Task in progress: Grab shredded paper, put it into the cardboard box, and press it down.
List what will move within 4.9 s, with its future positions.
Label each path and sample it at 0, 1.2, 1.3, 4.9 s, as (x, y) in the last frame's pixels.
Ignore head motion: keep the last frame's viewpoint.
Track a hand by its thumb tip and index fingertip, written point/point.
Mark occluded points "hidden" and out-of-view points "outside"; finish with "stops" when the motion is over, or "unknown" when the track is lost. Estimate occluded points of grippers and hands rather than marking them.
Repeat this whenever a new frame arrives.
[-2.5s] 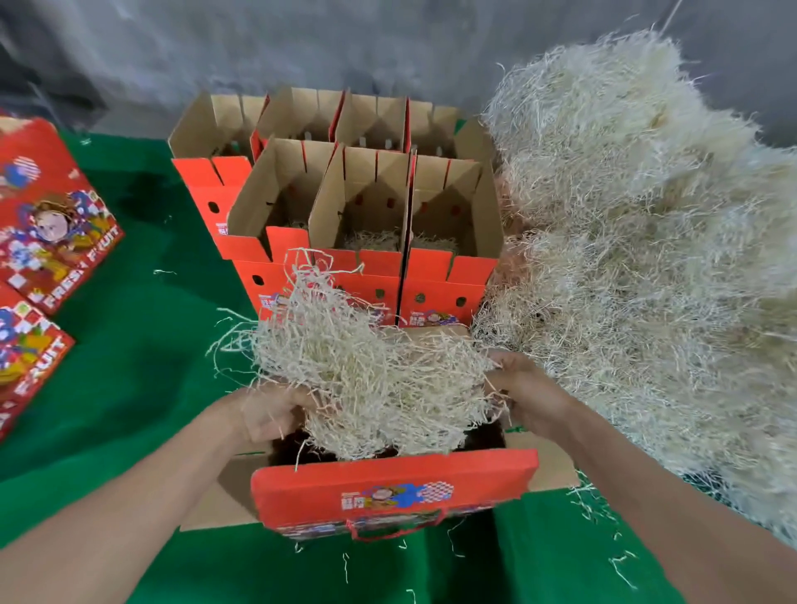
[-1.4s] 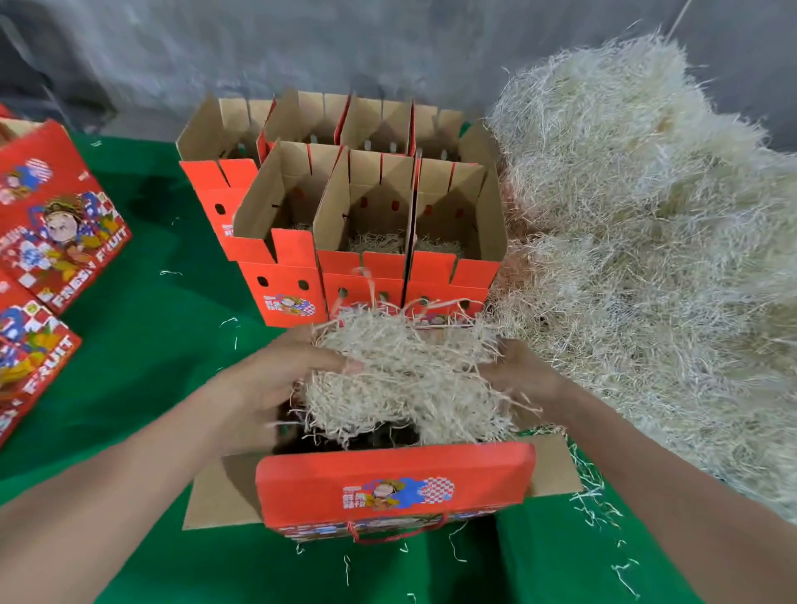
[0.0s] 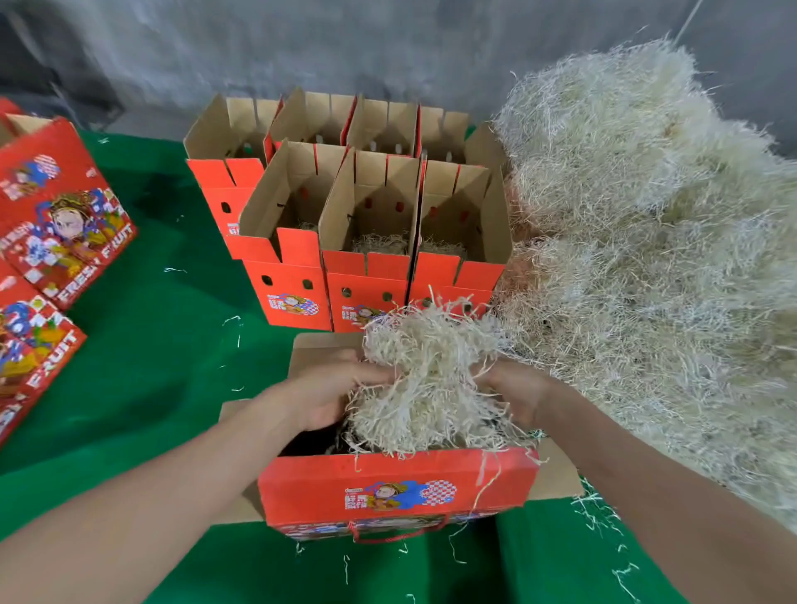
clump of shredded paper: (423, 384) (414, 376) (414, 382) (374, 463)
left hand: (405, 389)/(395, 368) (409, 388)/(365, 363) (389, 416)/(373, 373) (342, 446)/(346, 450)
right hand: (460, 383)/(461, 375) (447, 356)/(440, 364) (435, 369)/(427, 370) (438, 497)/(424, 495)

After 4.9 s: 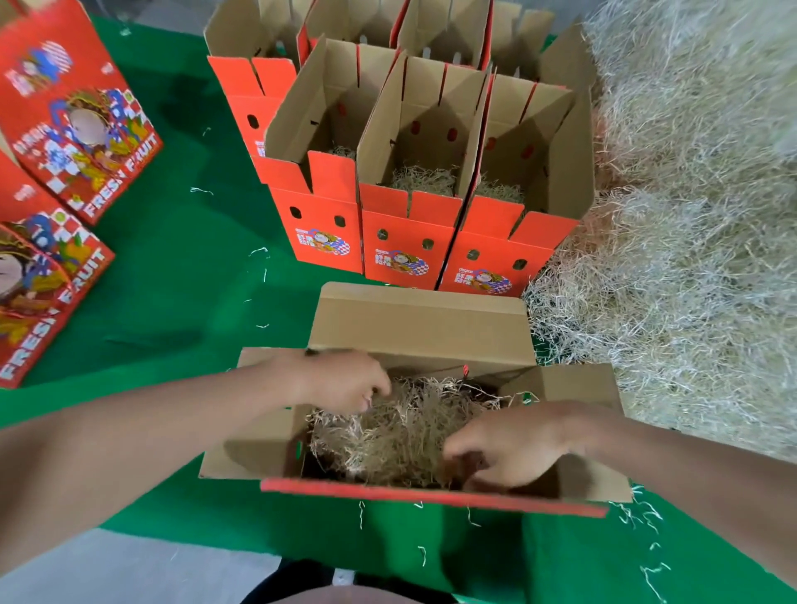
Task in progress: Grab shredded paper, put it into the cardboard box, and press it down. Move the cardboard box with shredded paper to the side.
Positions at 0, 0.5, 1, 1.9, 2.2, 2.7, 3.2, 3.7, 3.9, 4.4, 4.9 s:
red cardboard fruit box: (417, 417) (417, 417) (417, 417) (417, 417) (417, 417) (417, 417) (417, 417) (417, 417) (417, 417) (396, 438) (337, 386)
clump of shredded paper: (398, 430) (405, 433) (405, 435) (407, 440) (411, 439) (420, 448) (408, 442) (416, 442) (402, 438) (216, 129) (216, 129)
left hand: (366, 404)/(370, 409) (378, 411)/(385, 399) (335, 448)/(337, 440) (361, 450)/(368, 443) (357, 454)/(355, 454) (388, 426)/(404, 414) (365, 429)/(368, 427) (357, 419)/(377, 420) (362, 421)/(361, 423) (356, 409)/(336, 428) (206, 333)/(174, 275)
right hand: (467, 480)/(451, 472) (435, 438)/(421, 435) (435, 475)/(427, 470) (460, 440)/(457, 444) (476, 446)/(471, 437) (466, 432)/(454, 432) (455, 423)/(443, 417) (473, 467)/(464, 465) (448, 421)/(434, 415) (432, 357)/(431, 357) (405, 316)/(429, 329)

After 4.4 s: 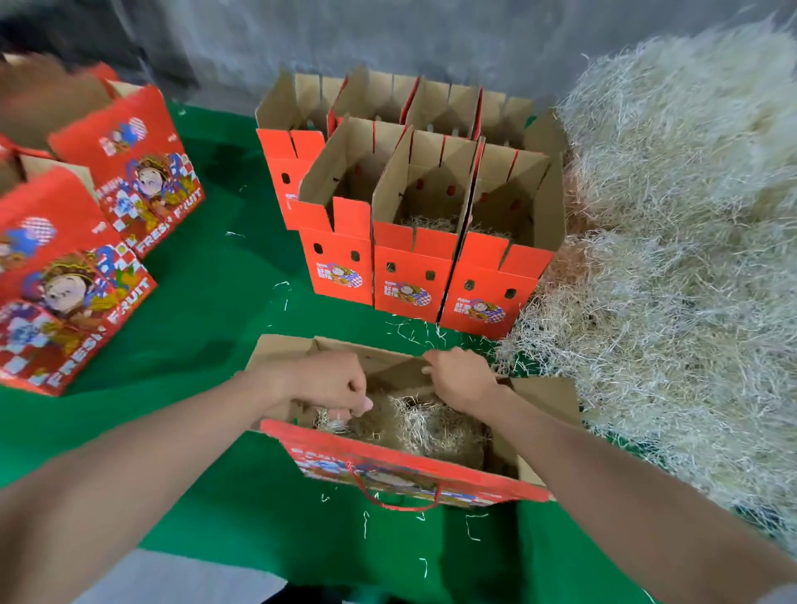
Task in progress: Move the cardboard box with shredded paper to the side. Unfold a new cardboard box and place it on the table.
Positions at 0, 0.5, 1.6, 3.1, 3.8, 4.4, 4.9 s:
red cardboard fruit box: (401, 433) (349, 394) (269, 319) (274, 174) (279, 182) stops
red cardboard fruit box: (56, 280) (56, 280) (56, 280) (56, 280) (14, 284) (111, 284) (290, 348)
left hand: (367, 404)/(349, 418) (246, 332)/(226, 284) (230, 310)/(222, 281) (219, 192)/(235, 185) outside (120, 281)/(143, 282) (298, 260)/(308, 239)
right hand: (434, 367)/(433, 368) (410, 332)/(431, 346) (332, 326)/(320, 284) (270, 223)/(265, 192) (68, 212)/(19, 173) (152, 217)/(140, 191) (363, 276)/(366, 280)

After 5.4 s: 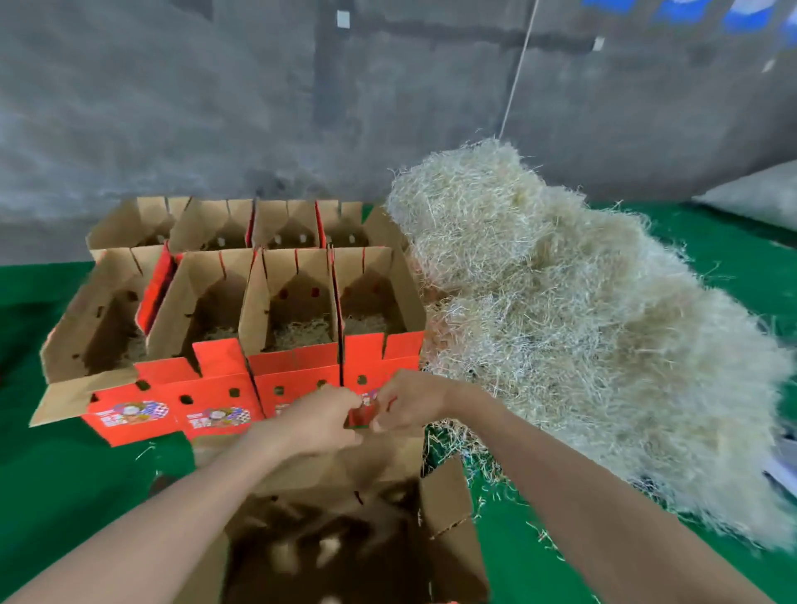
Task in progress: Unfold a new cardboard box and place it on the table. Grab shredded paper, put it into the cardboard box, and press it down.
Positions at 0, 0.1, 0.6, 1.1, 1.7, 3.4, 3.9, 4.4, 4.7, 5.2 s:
red cardboard fruit box: (336, 529) (325, 530) (311, 495) (314, 541) stops
clump of shredded paper: hidden hidden hidden (486, 308) (475, 303) (492, 245) (486, 247) (473, 252) (511, 212) (404, 291)
left hand: (363, 437)/(355, 424) (387, 445)/(381, 426) (374, 397)/(378, 401) (520, 318)/(469, 277) (463, 289)/(426, 279) (482, 251)/(471, 204) (475, 230)/(499, 230) (479, 253)/(484, 237) (507, 209)/(497, 180) (375, 279)/(360, 283)
right hand: (375, 423)/(394, 431) (411, 399)/(419, 410) (489, 371)/(475, 293) (518, 323)/(501, 300) (523, 367)/(504, 318) (530, 353)/(530, 339) (487, 304)/(480, 291) (505, 278)/(501, 270) (520, 345)/(510, 336) (468, 322)/(441, 273)

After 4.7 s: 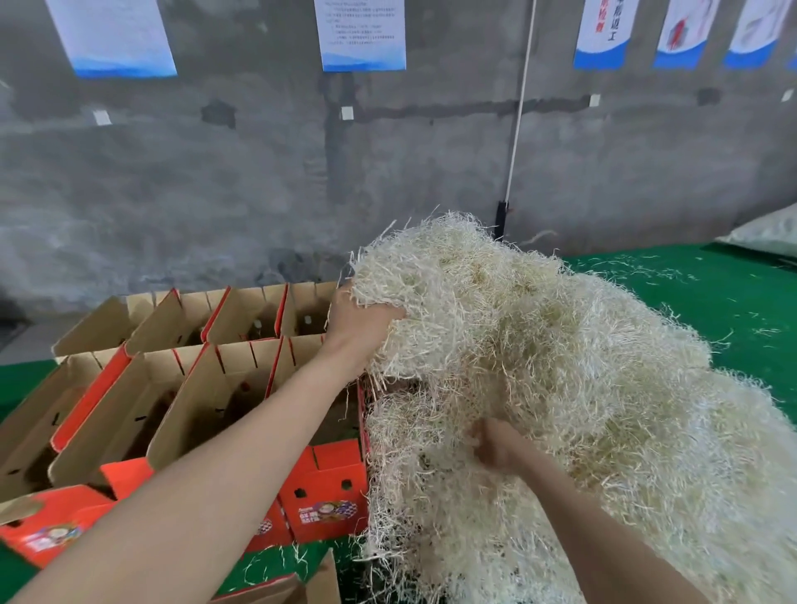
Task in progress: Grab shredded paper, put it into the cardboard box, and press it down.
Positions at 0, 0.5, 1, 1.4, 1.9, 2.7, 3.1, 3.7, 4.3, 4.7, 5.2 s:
clump of shredded paper: (411, 311) (260, 425) outside outside outside outside outside outside outside outside outside
left hand: (408, 308)/(388, 280) (237, 408)/(237, 407) outside outside outside/(135, 574) outside outside outside outside outside outside
right hand: (478, 448)/(469, 435) (314, 472)/(282, 411) outside outside outside outside outside outside outside outside outside

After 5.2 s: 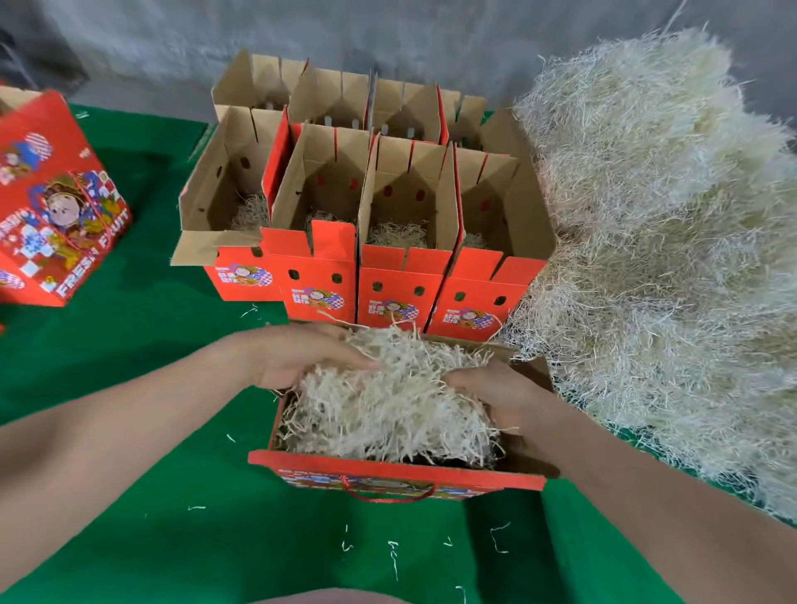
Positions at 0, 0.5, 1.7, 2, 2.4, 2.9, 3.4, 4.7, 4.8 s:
clump of shredded paper: (390, 401) (413, 400) (390, 430) (384, 440) (376, 438) (376, 440) (371, 444) (378, 445) (382, 446)
left hand: (382, 376)/(366, 349) (395, 416)/(405, 391) (317, 407)/(324, 411) (353, 419)/(365, 394) (333, 429)/(332, 427) (341, 440)/(344, 437) (337, 416)/(339, 419) (323, 420)/(329, 423) (334, 419)/(348, 426)
right hand: (436, 385)/(467, 368) (452, 399)/(459, 365) (445, 413)/(459, 418) (417, 443)/(439, 435) (405, 449)/(388, 436) (403, 451)/(374, 443) (384, 439)/(357, 420) (415, 427)/(380, 424) (441, 431)/(427, 432)

